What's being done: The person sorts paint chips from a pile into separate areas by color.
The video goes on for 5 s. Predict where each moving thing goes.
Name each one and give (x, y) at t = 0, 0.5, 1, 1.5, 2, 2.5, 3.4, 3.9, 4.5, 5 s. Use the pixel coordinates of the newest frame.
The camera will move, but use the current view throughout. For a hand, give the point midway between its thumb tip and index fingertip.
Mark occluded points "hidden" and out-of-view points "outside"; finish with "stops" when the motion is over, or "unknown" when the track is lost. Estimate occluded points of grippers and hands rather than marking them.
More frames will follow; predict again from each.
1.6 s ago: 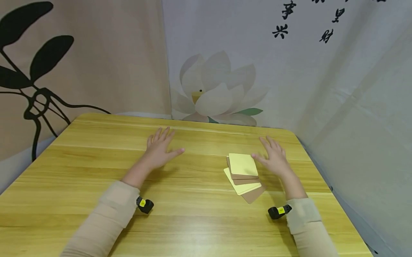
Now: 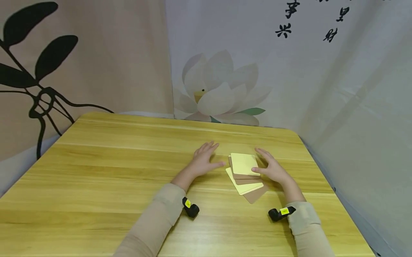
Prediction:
yellow paint chip: (245, 164) (245, 164) (245, 164) (245, 165) (245, 165) (244, 165) (245, 163) (237, 163) (221, 161) (207, 159)

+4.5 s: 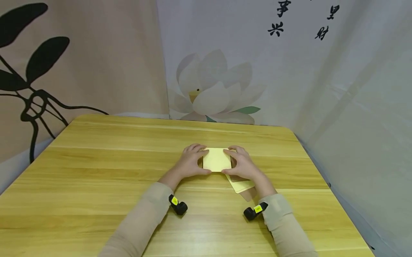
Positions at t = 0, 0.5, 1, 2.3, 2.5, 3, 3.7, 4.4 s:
yellow paint chip: (217, 160) (203, 158) (193, 157) (189, 156) stops
left hand: (207, 161) (193, 159) (182, 158) (179, 156) (179, 155) (185, 156) (203, 162) (222, 163)
right hand: (219, 160) (205, 158) (195, 157) (191, 156) (191, 156) (198, 159) (213, 162) (233, 165)

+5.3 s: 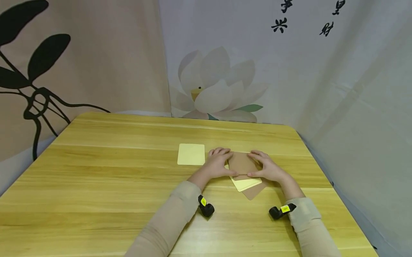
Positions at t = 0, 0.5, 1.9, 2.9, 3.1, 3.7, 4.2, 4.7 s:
brown paint chip: (243, 163) (242, 164) (233, 165) (216, 172) (211, 174) (199, 179) (192, 182) (190, 182)
left hand: (232, 162) (232, 163) (223, 166) (206, 173) (201, 175) (189, 180) (182, 183) (180, 184)
right hand: (243, 164) (243, 164) (234, 166) (217, 173) (213, 175) (203, 181) (196, 184) (194, 184)

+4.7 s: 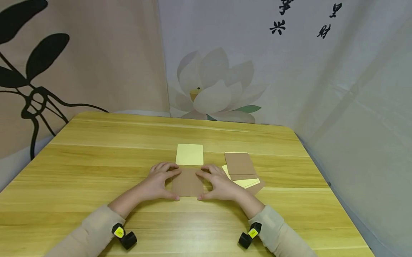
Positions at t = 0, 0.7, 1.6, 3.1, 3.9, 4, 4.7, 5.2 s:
brown paint chip: (240, 164) (240, 164) (240, 164) (241, 164) (241, 164) (241, 164) (234, 168) (222, 171)
left hand: (178, 184) (185, 180) (216, 172) (231, 164) (232, 165) (232, 166) (224, 169) (212, 173)
right hand: (192, 184) (205, 180) (227, 167) (239, 163) (240, 165) (239, 165) (233, 168) (223, 173)

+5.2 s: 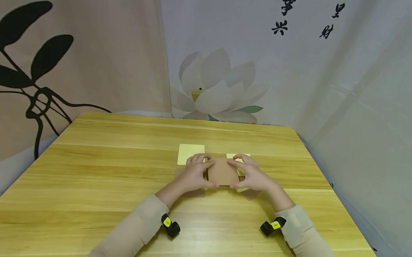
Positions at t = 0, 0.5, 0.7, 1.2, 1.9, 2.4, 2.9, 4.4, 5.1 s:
brown paint chip: (223, 171) (212, 175) (207, 177) (195, 180) (189, 182) stops
left hand: (213, 173) (201, 176) (197, 178) (185, 182) (179, 184) (180, 184) (191, 181) (228, 165) (230, 166)
right hand: (224, 173) (213, 177) (209, 179) (197, 182) (192, 184) (193, 184) (208, 180) (242, 166) (242, 166)

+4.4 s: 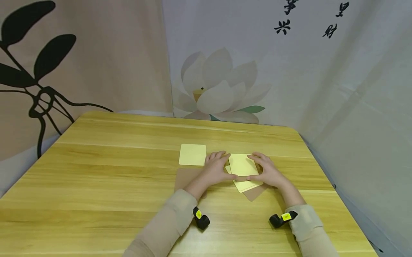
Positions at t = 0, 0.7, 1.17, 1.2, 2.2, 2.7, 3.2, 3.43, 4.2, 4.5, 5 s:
yellow paint chip: (244, 165) (243, 165) (244, 166) (244, 166) (231, 162) (216, 158) (204, 155) (200, 154) (193, 154) stops
left hand: (230, 165) (231, 167) (231, 168) (231, 168) (218, 164) (203, 160) (191, 157) (187, 155) (181, 155) stops
right hand: (243, 166) (244, 166) (243, 166) (243, 166) (230, 163) (216, 159) (204, 155) (200, 154) (193, 154) stops

